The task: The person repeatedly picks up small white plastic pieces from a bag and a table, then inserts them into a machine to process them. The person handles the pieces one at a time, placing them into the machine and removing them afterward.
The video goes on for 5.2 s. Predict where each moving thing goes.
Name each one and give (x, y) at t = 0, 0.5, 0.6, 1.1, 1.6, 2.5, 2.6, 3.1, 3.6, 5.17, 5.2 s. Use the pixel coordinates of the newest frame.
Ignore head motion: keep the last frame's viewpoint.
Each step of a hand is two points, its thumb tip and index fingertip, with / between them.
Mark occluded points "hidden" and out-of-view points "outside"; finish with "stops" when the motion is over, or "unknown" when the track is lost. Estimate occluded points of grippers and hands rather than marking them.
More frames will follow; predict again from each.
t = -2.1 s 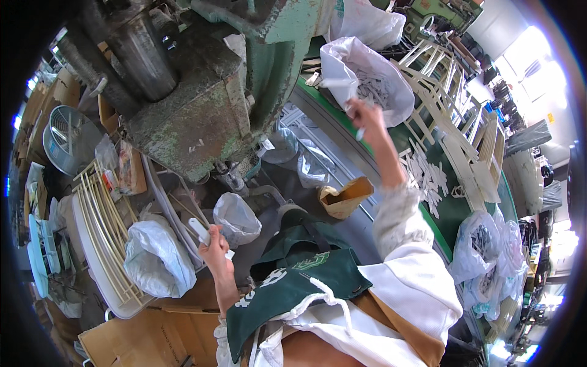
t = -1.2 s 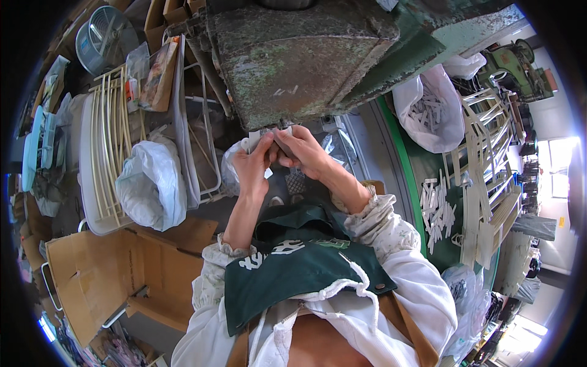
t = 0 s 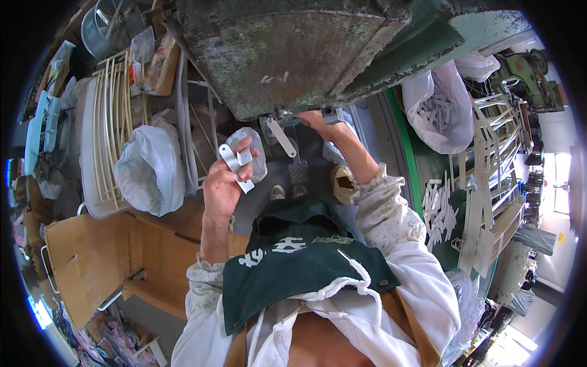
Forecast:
flat white strip: (282, 138) (282, 138) (282, 138) (288, 139) (290, 139) (450, 113) hidden hidden hidden hidden hidden
white notched bracket strip: (244, 157) (268, 167) (279, 173) (275, 123) (269, 126) (443, 98) hidden hidden hidden hidden hidden
white notched bracket strip: (233, 165) (248, 159) (260, 162) (250, 131) (238, 141) (257, 185) (254, 178) (255, 151) (249, 154) (269, 129) (267, 126)
small bunch of flat white strips: hidden (310, 119) (300, 140) (304, 135) (308, 138) (400, 112) (407, 111) (299, 125) hidden (305, 126) (305, 124)
left hand: (245, 159)/(251, 139) (273, 156)/(274, 162) (279, 156)/(281, 161) (270, 126)/(276, 134) (262, 134)/(264, 136) (252, 172)/(260, 165) (252, 165)/(261, 156) (253, 146)/(259, 140) (251, 163)/(255, 149) (269, 132)/(270, 127) (269, 131)/(271, 126)
right hand: (290, 113)/(289, 104) (284, 137)/(285, 125) (281, 150)/(281, 140) (286, 139)/(288, 149) (290, 140)/(287, 149) (427, 109)/(425, 110) (399, 108)/(398, 103) (290, 128)/(287, 128) (293, 109)/(289, 98) (285, 132)/(289, 140) (285, 132)/(288, 140)

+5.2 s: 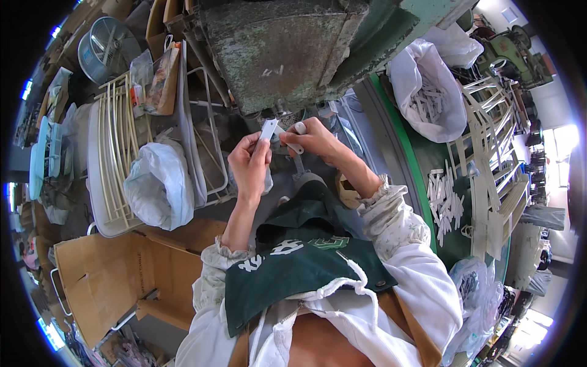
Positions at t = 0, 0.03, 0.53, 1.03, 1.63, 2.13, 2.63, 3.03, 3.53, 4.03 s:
flat white strip: (289, 140) (288, 139) (281, 135) (293, 127) hidden hidden hidden hidden hidden hidden
flat white strip: hidden hidden hidden hidden (280, 125) (287, 134) (282, 140) stops
small bunch of flat white strips: (300, 128) (299, 126) (303, 135) (315, 130) (289, 122) hidden hidden hidden hidden hidden
flat white strip: hidden hidden hidden hidden hidden (296, 128) (320, 130) hidden hidden hidden
left hand: (267, 137)/(267, 133) (267, 136)/(268, 132) (260, 142)/(265, 149) (248, 140)/(260, 143) (271, 147)/(280, 147) (166, 179)/(165, 180) (177, 187)/(175, 184) (188, 171)/(174, 165) (184, 171)/(174, 173) (169, 181)/(168, 185)
right hand: (281, 135)/(286, 144) (281, 135)/(286, 143) (285, 142)/(288, 149) (301, 131)/(299, 138) (289, 124)/(284, 125) (286, 129)/(291, 128) (310, 130)/(311, 133) (318, 122)/(320, 121) (319, 129)/(320, 127) (320, 130)/(320, 127)

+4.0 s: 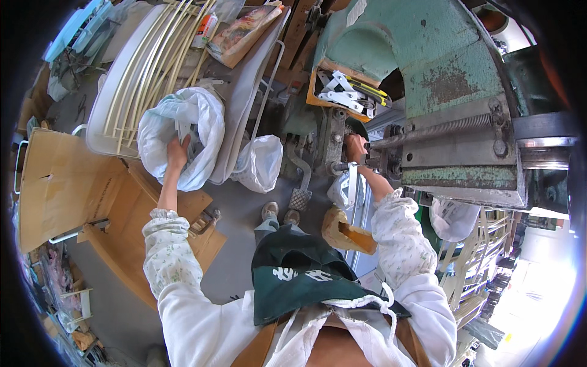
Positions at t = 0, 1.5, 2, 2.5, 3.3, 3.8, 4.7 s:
flat white strip: hidden (371, 186) (364, 225) (391, 225) (367, 191) (370, 190) (378, 175)
bunch of white bracket strips: (182, 133) (332, 248) (330, 268) (311, 251) (314, 165) (310, 163) (294, 227)
white notched bracket strip: hidden hidden (337, 252) (362, 236) (337, 170) (335, 169) hidden
left hand: (190, 135)/(186, 138) (332, 245)/(343, 244) (339, 266)/(345, 262) (327, 252)/(330, 246) (334, 175)/(331, 175) (331, 173)/(328, 177) (307, 211)/(310, 211)
right hand: (358, 176)/(359, 173) (350, 157)/(357, 162) (348, 236)/(346, 231) (383, 217)/(380, 213) (352, 187)/(347, 189) (354, 187)/(350, 193) (389, 184)/(385, 176)

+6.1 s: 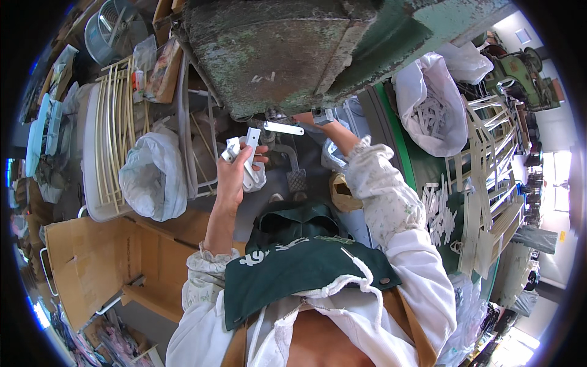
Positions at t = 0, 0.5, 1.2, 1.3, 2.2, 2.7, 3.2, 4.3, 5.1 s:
flat white strip: (284, 128) (278, 130) (287, 134) (281, 137) (271, 135) hidden hidden hidden hidden
bunch of white bracket strips: (238, 160) (234, 158) (237, 143) (231, 143) (221, 141) (252, 200) (284, 196) (291, 202) (299, 202)
bunch of flat white strips: hidden hidden hidden hidden hidden hidden hidden (426, 160) (427, 183)
left hand: (249, 147)/(253, 142) (246, 149)/(252, 145) (254, 144)/(257, 149) (253, 144)/(254, 150) (242, 141)/(243, 145) (265, 183)/(261, 190) (296, 187)/(290, 190) (303, 193)/(297, 196) (311, 193)/(305, 196)
right hand: (295, 117)/(292, 109) (263, 123)/(265, 123) (278, 120)/(278, 117) (279, 132)/(280, 134) (281, 142)/(280, 149) (420, 143)/(427, 142) (433, 180)/(439, 185) (423, 164)/(427, 162) (413, 166)/(419, 163)

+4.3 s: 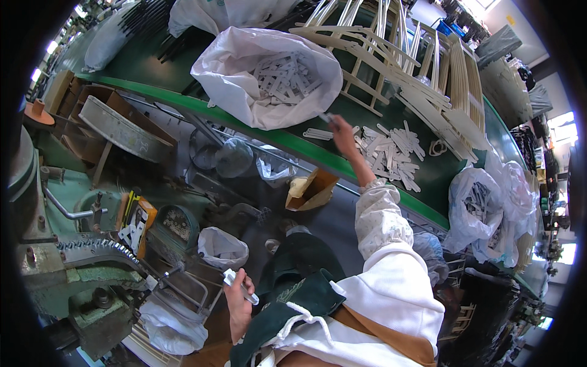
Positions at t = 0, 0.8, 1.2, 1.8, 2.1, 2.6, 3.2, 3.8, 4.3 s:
bunch of white bracket strips: (240, 286) (246, 280) (247, 280) (245, 284) (248, 282) (223, 260) (185, 305) (172, 289) (200, 295)
bunch of flat white strips: (326, 118) (351, 132) (349, 115) (341, 113) (340, 110) (268, 221) hidden hidden hidden
flat white strip: hidden hidden hidden hidden hidden (244, 220) (195, 292) (180, 280) (179, 278)
left hand: (242, 271)/(241, 276) (248, 265)/(247, 270) (250, 266)/(250, 271) (250, 269)/(250, 274) (253, 266)/(252, 271) (233, 246)/(237, 243) (186, 289)/(189, 290) (171, 274)/(175, 275) (192, 289)/(190, 277)
right hand: (327, 125)/(328, 119) (323, 133)/(325, 125) (341, 118)/(343, 115) (341, 110)/(339, 113) (336, 107)/(336, 108) (252, 217)/(261, 231) (189, 226)/(188, 221) (184, 227)/(176, 224) (185, 218)/(178, 214)

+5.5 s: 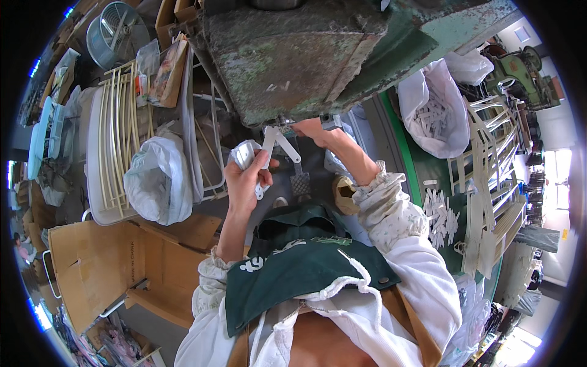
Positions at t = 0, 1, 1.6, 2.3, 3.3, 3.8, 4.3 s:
bunch of white bracket strips: (247, 163) (238, 150) (251, 182) (256, 168) (250, 174) (256, 175) (241, 170)
left hand: (264, 151)/(267, 151) (260, 148)/(260, 151) (250, 180)/(259, 165) (258, 165)/(266, 149) (255, 159)/(261, 158) (258, 160)/(265, 156) (252, 162)/(258, 161)
right hand: (287, 122)/(291, 127) (291, 145)/(293, 157) (407, 113)/(409, 109) (287, 133)/(290, 137) (296, 118)/(294, 112) (297, 116)/(296, 111) (289, 131)/(287, 126)

